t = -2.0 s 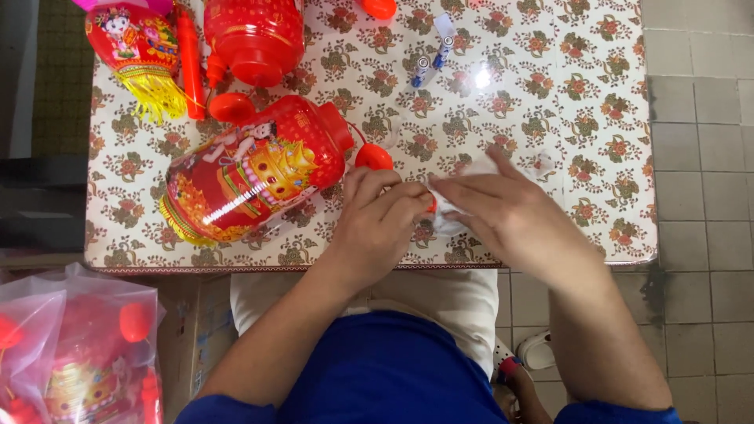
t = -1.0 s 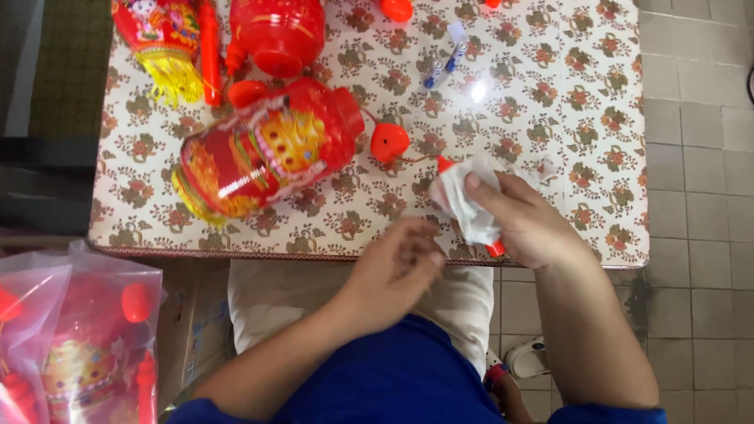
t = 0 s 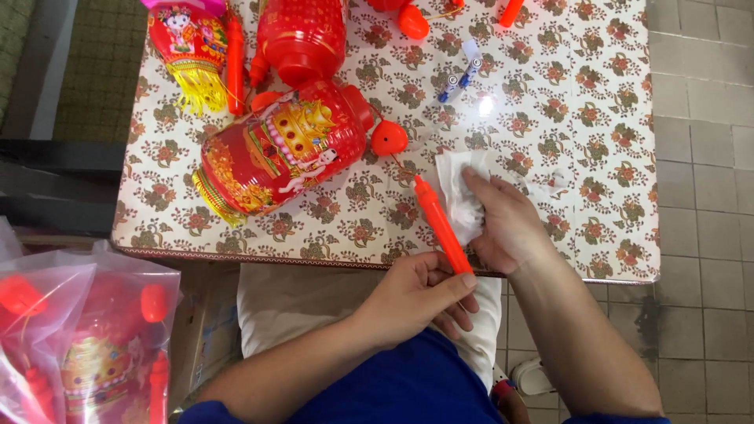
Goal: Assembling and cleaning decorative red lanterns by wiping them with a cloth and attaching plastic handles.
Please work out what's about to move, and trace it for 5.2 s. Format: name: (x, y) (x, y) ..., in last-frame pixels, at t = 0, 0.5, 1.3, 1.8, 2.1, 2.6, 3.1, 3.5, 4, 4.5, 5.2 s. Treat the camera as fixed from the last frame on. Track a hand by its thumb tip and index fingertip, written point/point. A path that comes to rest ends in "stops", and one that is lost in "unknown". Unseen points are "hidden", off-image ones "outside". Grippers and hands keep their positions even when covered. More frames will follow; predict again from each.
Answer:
red lantern with yellow tassel: (285, 147) (285, 147) (285, 147) (285, 147) (285, 147) (285, 147) (285, 147) (326, 165) (376, 153) (370, 190) (360, 172)
red plastic lantern handle: (443, 227) (445, 220) (421, 225) (428, 232) (437, 241) (444, 225) (526, 176) (580, 173) stops
white cloth: (463, 191) (437, 193) (442, 197) (443, 197) (442, 190) (430, 202) (465, 174) (515, 131) (368, 184) (434, 126) (421, 156)
left hand: (473, 280)/(470, 285) (450, 265)/(456, 280) (460, 264)/(461, 273) (457, 265)/(472, 267) (468, 279)/(466, 280) (460, 254)/(459, 262) (329, 196)/(287, 135) (325, 228)/(281, 140) (358, 226)/(332, 179) (369, 259)/(353, 226) (378, 236)/(307, 187)
right hand: (465, 170)/(454, 181) (477, 157)/(424, 163) (443, 183)/(428, 181) (439, 178)/(428, 189) (433, 174)/(426, 182) (431, 200)/(418, 209) (471, 181)/(463, 173) (519, 139)/(512, 134) (340, 244)/(340, 166) (449, 135)/(424, 107) (397, 202)/(426, 122)

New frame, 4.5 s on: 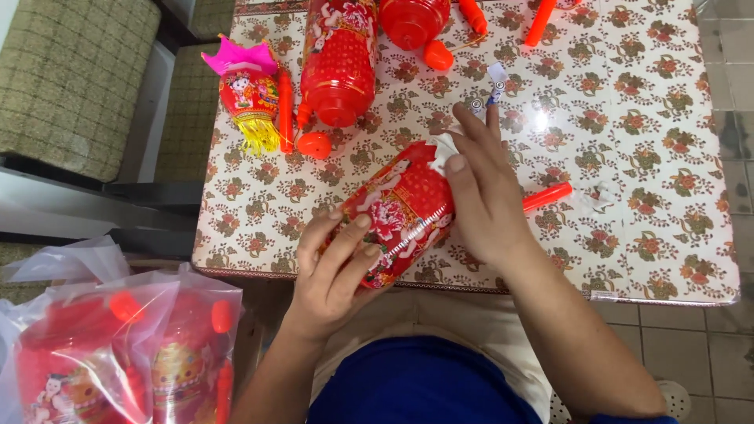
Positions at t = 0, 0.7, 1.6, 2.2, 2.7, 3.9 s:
red lantern with yellow tassel: (395, 212) (382, 197) (406, 220) (390, 204) (397, 202) (391, 197)
white cloth: (447, 151) (433, 180) (453, 160) (418, 194) (440, 186) (426, 230)
left hand: (394, 275)/(376, 245) (400, 254)/(335, 211) (397, 266)/(382, 228) (370, 242)/(377, 221) (386, 254)/(386, 203) (395, 251)/(387, 197)
right hand: (456, 159)/(439, 134) (413, 222)/(434, 149) (465, 171)/(455, 147) (398, 281)/(414, 188) (433, 243)/(458, 153) (395, 294)/(422, 220)

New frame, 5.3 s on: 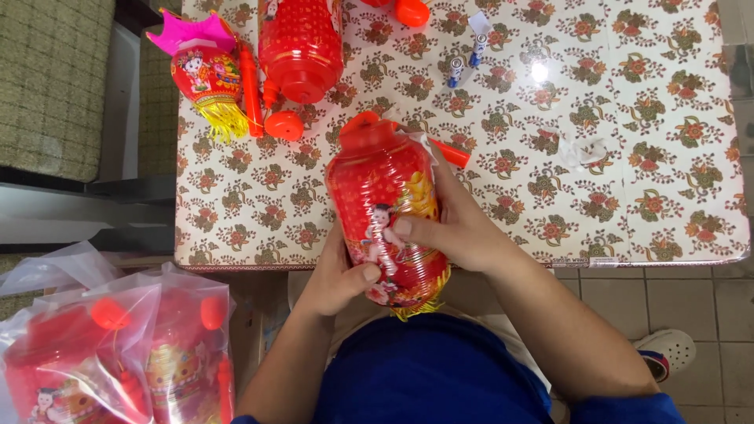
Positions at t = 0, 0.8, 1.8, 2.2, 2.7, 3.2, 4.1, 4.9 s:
red lantern with yellow tassel: (389, 214) (374, 206) (384, 197) (412, 203) (412, 228) (407, 233) (440, 228) (449, 159)
white cloth: (424, 147) (403, 150) (436, 168) (409, 203) (477, 192) (407, 232) (491, 185) (519, 176)
left hand: (377, 269)/(387, 208) (365, 201)/(310, 151) (344, 220)/(286, 144) (375, 265)/(294, 174) (400, 287)/(306, 185) (384, 293)/(308, 176) (398, 274)/(382, 186) (404, 236)/(382, 186)
right hand: (396, 228)/(402, 133) (366, 248)/(371, 163) (404, 258)/(439, 147) (348, 311)/(374, 199) (450, 251)/(476, 168) (380, 289)/(393, 209) (516, 200)/(482, 167) (461, 219)/(559, 150)

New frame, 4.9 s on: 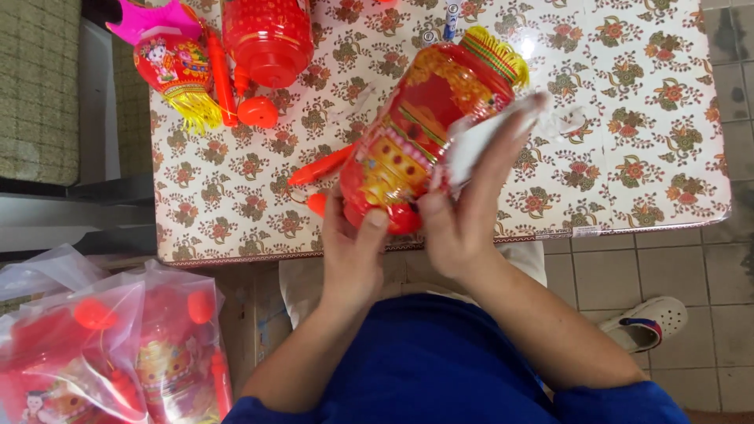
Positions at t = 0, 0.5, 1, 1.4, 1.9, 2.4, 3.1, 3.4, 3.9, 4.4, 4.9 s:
red lantern with yellow tassel: (422, 135) (456, 131) (417, 174) (387, 186) (383, 194) (388, 185) (352, 171) (347, 170) (365, 156) (368, 137) (369, 140)
red plastic lantern handle: (324, 165) (324, 165) (324, 165) (324, 165) (324, 165) (328, 148) hidden hidden hidden hidden hidden
white cloth: (483, 144) (518, 121) (551, 99) (525, 90) stops
pair of blue batteries: (441, 28) (441, 28) (441, 28) (441, 28) (441, 28) (441, 28) (441, 28) (441, 28) (432, 31) (500, 23) (547, 25)
left hand: (379, 215)/(358, 168) (435, 228)/(369, 157) (375, 236)/(335, 168) (345, 239)/(308, 184) (263, 165)/(284, 139) (322, 162)/(318, 122) (336, 200)/(324, 125) (347, 213)/(313, 120) (371, 225)/(341, 117) (379, 175)/(334, 91) (375, 159)/(327, 98)
right hand: (433, 194)/(525, 116) (427, 194)/(426, 160) (562, 95)/(584, 45) (469, 68)/(459, 48) (433, 237)/(385, 142) (446, 213)/(386, 129) (464, 123)/(451, 105) (463, 79)/(444, 20) (414, 46)/(416, 36) (486, 23)/(491, 27) (536, 45)/(531, 31)

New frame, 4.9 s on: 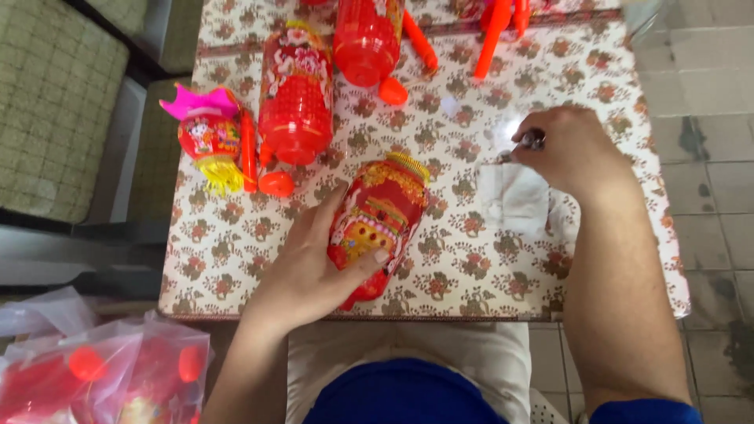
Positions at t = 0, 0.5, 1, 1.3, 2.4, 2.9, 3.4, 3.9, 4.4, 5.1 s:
red lantern with yellow tassel: (377, 227) (372, 233) (360, 242) (377, 239) (417, 183) (416, 182) (419, 172) (377, 153) (367, 131) (365, 122)
red plastic lantern handle: hidden hidden (302, 217) (270, 216) (375, 225) (372, 224) (361, 198) hidden hidden hidden
red lantern with yellow tassel: (369, 33) (369, 33) (369, 33) (369, 33) (369, 33) (369, 33) (369, 33) (369, 33) (369, 33) (362, 5)
left hand: (382, 248)/(344, 186) (326, 217)/(341, 211) (298, 234)/(298, 194) (279, 231)/(277, 192) (365, 245)/(384, 219) (319, 208)/(367, 140) (381, 205)/(363, 171) (355, 175)/(334, 128) (418, 196)/(379, 145) (392, 207)/(410, 175)
right hand: (518, 157)/(515, 145) (502, 155)/(520, 121) (413, 243)/(343, 205) (430, 268)/(377, 194) (406, 203)/(452, 146) (414, 211)/(429, 157) (410, 189)/(454, 133) (366, 178)/(395, 121) (368, 141)/(402, 106) (336, 21)/outside

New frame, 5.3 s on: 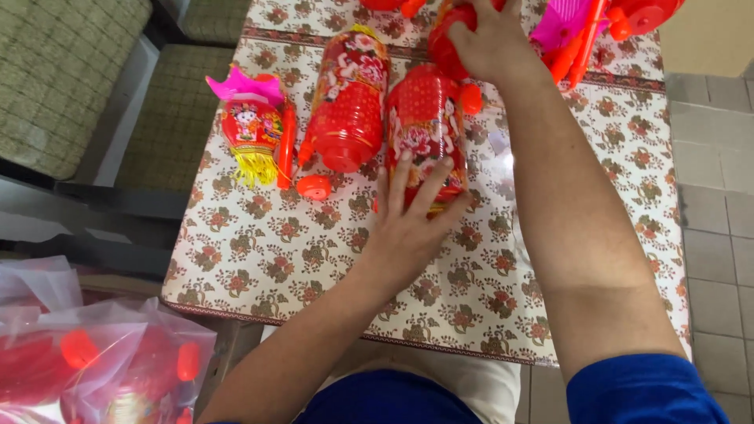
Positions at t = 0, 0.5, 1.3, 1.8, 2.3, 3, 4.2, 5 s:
red lantern with yellow tassel: (425, 137) (426, 124) (434, 112) (509, 193) stops
red lantern with yellow tassel: (465, 29) (490, 54) (557, 108) (427, 287) (334, 277) (319, 277) stops
red plastic lantern handle: (474, 82) (474, 82) (474, 82) (474, 82) (504, 212) (498, 287) (476, 289) (480, 286)
left hand: (436, 228)/(468, 196) (404, 215)/(461, 187) (461, 199)/(484, 182) (392, 288)/(326, 183) (289, 268)/(248, 218) (361, 335)/(359, 313) (453, 291)/(453, 270) (452, 286)/(451, 265)
right hand: (460, 28)/outside (484, 45)/(498, 23) (558, 121)/(585, 91) (452, 350)/(447, 277) (549, 245)/(492, 232) (500, 303)/(487, 276) (492, 285)/(483, 281) (499, 292)/(500, 266)

